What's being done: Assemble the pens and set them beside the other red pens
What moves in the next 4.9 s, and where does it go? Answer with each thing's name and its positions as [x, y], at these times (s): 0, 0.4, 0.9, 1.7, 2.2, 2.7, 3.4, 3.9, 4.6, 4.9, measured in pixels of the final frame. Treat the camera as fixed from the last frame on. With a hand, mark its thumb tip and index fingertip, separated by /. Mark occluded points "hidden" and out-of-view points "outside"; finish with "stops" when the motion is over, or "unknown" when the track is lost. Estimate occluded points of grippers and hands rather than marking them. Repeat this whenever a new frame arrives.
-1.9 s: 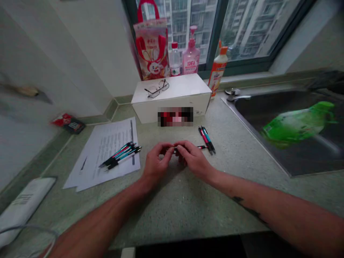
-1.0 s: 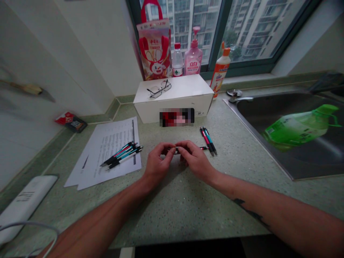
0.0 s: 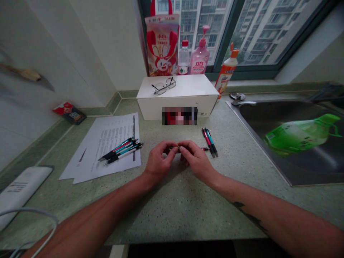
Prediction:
right hand: [179, 148]/[176, 146] [179, 149]/[177, 146] [180, 148]/[178, 145] [180, 148]/[179, 144] [181, 146]/[179, 146] [179, 148]/[179, 146] [179, 145]/[179, 150] [179, 148]/[178, 147] [180, 144]/[179, 152] [179, 148]/[178, 148]

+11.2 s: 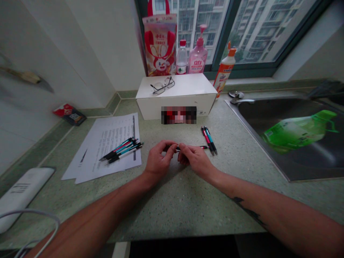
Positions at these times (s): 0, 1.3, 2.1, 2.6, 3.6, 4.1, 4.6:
right hand: [179, 143]/[179, 160] [178, 144]/[178, 156] [178, 147]/[178, 152] [178, 144]/[180, 155] [179, 143]/[180, 156] [178, 144]/[180, 152] [179, 143]/[180, 156]

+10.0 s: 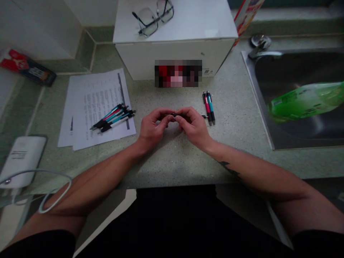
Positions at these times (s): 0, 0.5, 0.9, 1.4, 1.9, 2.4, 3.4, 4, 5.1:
black pen grip with silver tip: [175, 115] [176, 114] [174, 114] [175, 117] [180, 120] [178, 120] [178, 121] [178, 121] [166, 115]
left hand: [172, 117]/[173, 113] [172, 117]/[171, 114] [171, 116]/[171, 114] [172, 119]/[173, 117] [176, 121]/[177, 119] [172, 119]/[172, 117] [173, 123]/[174, 121] [172, 122]/[173, 121] [160, 116]/[161, 114]
right hand: [175, 116]/[176, 115] [175, 116]/[176, 115] [174, 116]/[176, 115] [175, 117]/[177, 112] [182, 121]/[181, 119] [185, 118]/[183, 122] [182, 124]/[181, 122] [182, 124]/[182, 123] [186, 120]/[185, 118]

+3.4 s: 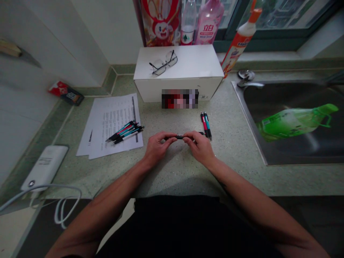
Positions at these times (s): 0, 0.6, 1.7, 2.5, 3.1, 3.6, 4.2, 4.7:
red pen barrel: [194, 133] hidden [192, 134] [194, 133] [189, 139] stops
black pen grip with silver tip: [180, 137] [180, 137] [170, 131] [171, 132] [178, 138] stops
left hand: [175, 138]/[176, 136] [175, 138]/[176, 136] [165, 132]/[166, 130] [166, 133]/[167, 131] [173, 138]/[173, 137] [172, 140]/[174, 139] [173, 140]/[174, 138] [172, 136]/[172, 134]
right hand: [183, 139]/[183, 138] [183, 139]/[183, 138] [187, 136]/[186, 134] [189, 135]/[188, 134] [183, 141]/[183, 139] stops

